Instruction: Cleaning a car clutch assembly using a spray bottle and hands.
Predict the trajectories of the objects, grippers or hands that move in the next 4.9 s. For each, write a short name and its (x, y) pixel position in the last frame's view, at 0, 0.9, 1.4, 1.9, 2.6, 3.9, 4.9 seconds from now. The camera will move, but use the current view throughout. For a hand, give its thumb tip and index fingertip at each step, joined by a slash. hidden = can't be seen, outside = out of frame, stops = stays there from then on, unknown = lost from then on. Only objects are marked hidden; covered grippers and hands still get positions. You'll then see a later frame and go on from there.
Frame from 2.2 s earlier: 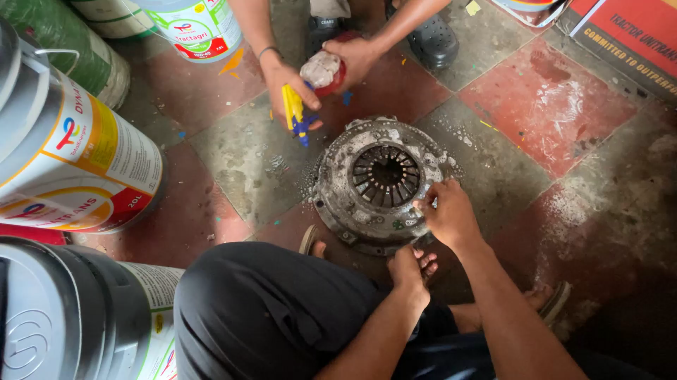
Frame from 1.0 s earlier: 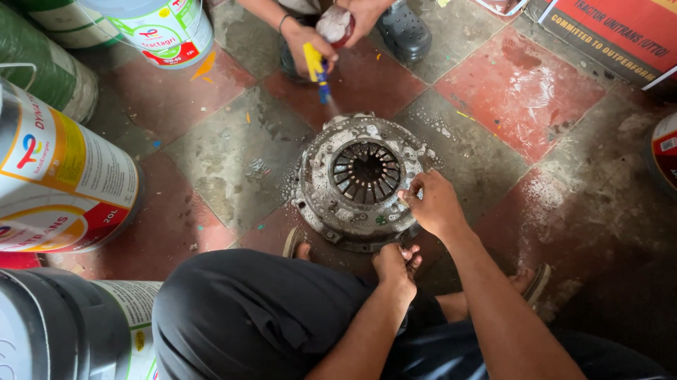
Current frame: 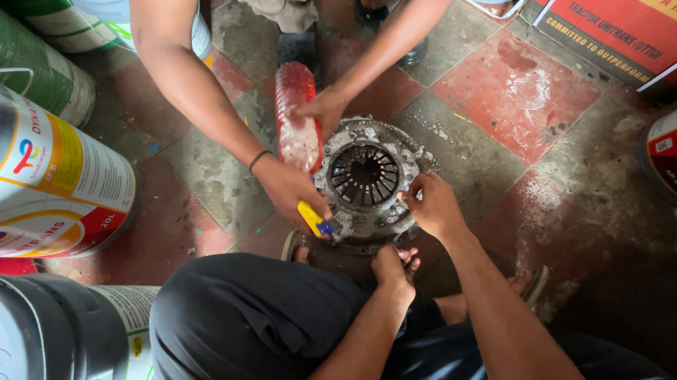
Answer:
round metal clutch pressure plate: (365, 184) (365, 184) (365, 184) (365, 184) (365, 184) (321, 167) (340, 110)
small scrubbing pad: (405, 197) (412, 191) (460, 171) (466, 167) (475, 171) hidden hidden
left hand: (399, 250)/(399, 252) (397, 251)/(397, 252) (400, 253)/(396, 254) (398, 251)/(395, 255) (398, 252)/(396, 254) (311, 218)/(319, 217) (319, 69)/(277, 56)
right hand: (399, 195)/(413, 194) (404, 191)/(418, 190) (452, 164)/(463, 175) (460, 161)/(472, 170) (471, 162)/(479, 173) (338, 144)/(346, 143) (363, 77)/(361, 93)

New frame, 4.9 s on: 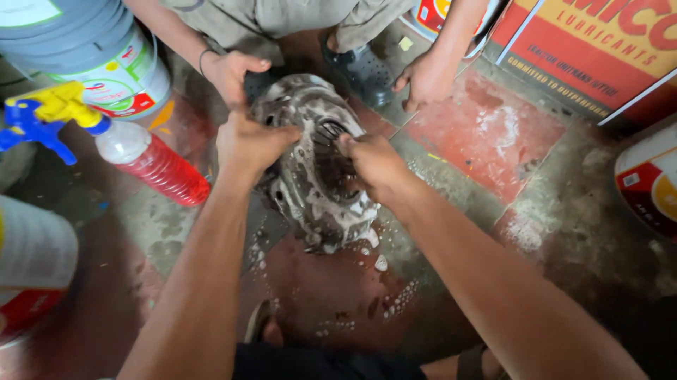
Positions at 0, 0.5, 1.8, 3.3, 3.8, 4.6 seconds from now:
round metal clutch pressure plate: (315, 164) (386, 130) (386, 240) (365, 233) stops
small scrubbing pad: hidden hidden (496, 238) (419, 261) (422, 246) (403, 278)
left hand: (294, 128)/(246, 111) (407, 100)/(383, 61) (367, 324)/(414, 272) (397, 308)/(391, 272) (373, 303)/(375, 282) (357, 308)/(373, 286)
right hand: (340, 134)/(337, 148) (437, 144)/(420, 144) (490, 230)/(494, 236) (424, 256)/(421, 254) (420, 238)/(421, 233) (404, 272)/(404, 268)

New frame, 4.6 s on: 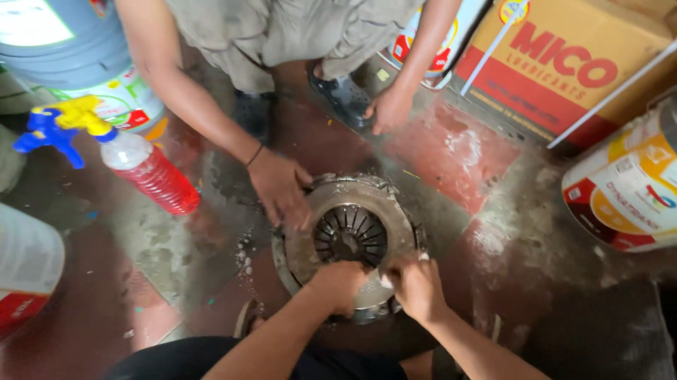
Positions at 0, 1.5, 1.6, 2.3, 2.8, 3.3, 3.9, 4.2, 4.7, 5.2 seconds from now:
small scrubbing pad: (387, 280) (397, 258) (394, 279) (401, 263) (406, 267) (402, 266) (394, 223) (404, 269) (401, 242) (396, 228)
left hand: (346, 313)/(359, 292) (368, 323)/(381, 269) (355, 328)/(380, 263) (357, 326)/(383, 262) (355, 332)/(381, 267) (354, 332)/(384, 266) (355, 332)/(383, 269) (354, 332)/(382, 269) (355, 330)/(384, 264) (356, 329)/(383, 263)
right hand: (388, 274)/(388, 270) (404, 253)/(402, 252) (403, 277)/(394, 276) (411, 261)/(405, 258) (401, 256)/(402, 256) (407, 260)/(402, 260) (395, 218)/(395, 217) (409, 263)/(402, 260) (406, 246)/(400, 236) (397, 226)/(399, 216)

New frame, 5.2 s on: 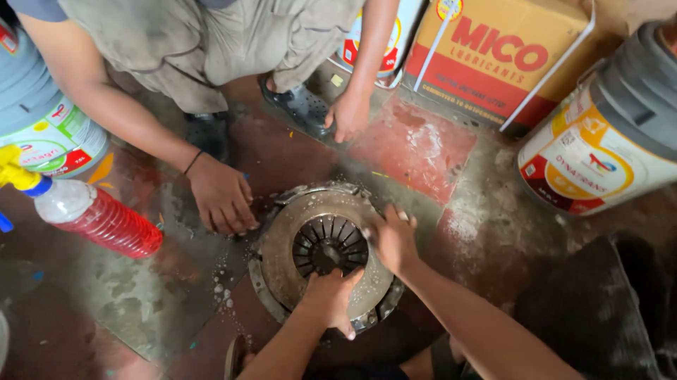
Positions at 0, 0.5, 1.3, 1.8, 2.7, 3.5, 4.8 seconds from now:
small scrubbing pad: (369, 232) (378, 226) (387, 236) (387, 235) (372, 272) (371, 228) (373, 262)
right hand: (369, 230)/(370, 220) (380, 226)/(380, 222) (391, 236)/(396, 241) (392, 235)/(393, 233) (383, 271)/(379, 268) (377, 238)/(375, 233) (384, 261)/(380, 259)

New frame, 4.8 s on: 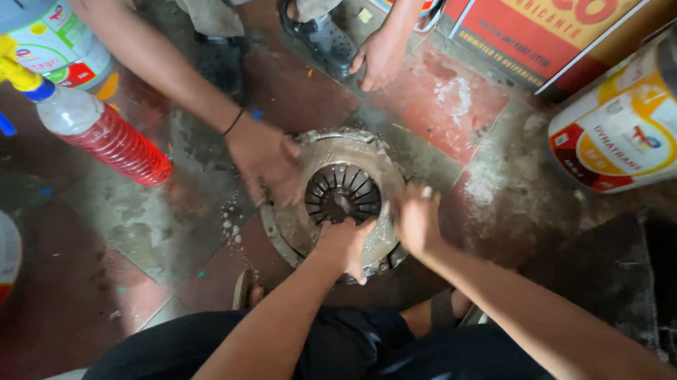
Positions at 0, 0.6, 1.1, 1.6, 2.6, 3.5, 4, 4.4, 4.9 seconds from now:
small scrubbing pad: (388, 209) (384, 209) (389, 181) (396, 195) (410, 192) (405, 193) (393, 220) (392, 205) (389, 234)
left hand: (361, 284)/(376, 222) (359, 285)/(368, 229) (366, 281)/(371, 229) (368, 280)/(371, 229) (370, 280)/(374, 230) (373, 279)/(371, 229) (378, 275)/(373, 225) stops
right hand: (399, 210)/(396, 207) (389, 218)/(387, 215) (396, 184)/(395, 181) (399, 199)/(397, 195) (410, 192)/(410, 194) (411, 194)/(407, 194) (406, 218)/(398, 218) (407, 209)/(404, 210) (398, 226)/(389, 226)

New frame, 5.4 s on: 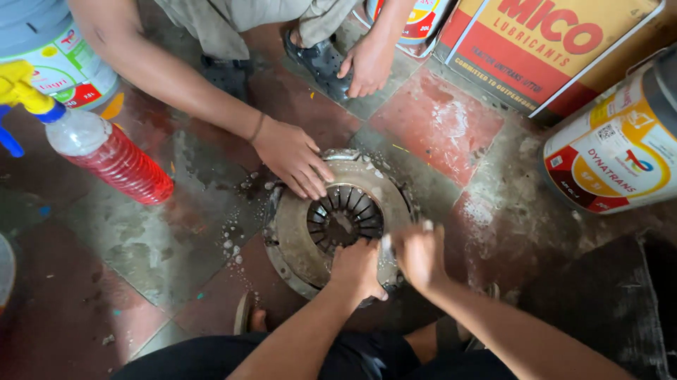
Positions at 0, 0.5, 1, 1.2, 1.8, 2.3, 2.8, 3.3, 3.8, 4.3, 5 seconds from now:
small scrubbing pad: (387, 242) (383, 202) (385, 207) (390, 251) (387, 198) (386, 239) (395, 255) (403, 225) (402, 227) (403, 255) (396, 245)
right hand: (400, 247)/(390, 245) (390, 208)/(391, 211) (379, 212)/(380, 217) (397, 250)/(391, 245) (390, 205)/(390, 206) (397, 235)/(398, 237) (407, 253)/(399, 252) (416, 226)/(404, 222) (409, 226)/(401, 224) (414, 252)/(406, 249) (411, 250)/(402, 251)

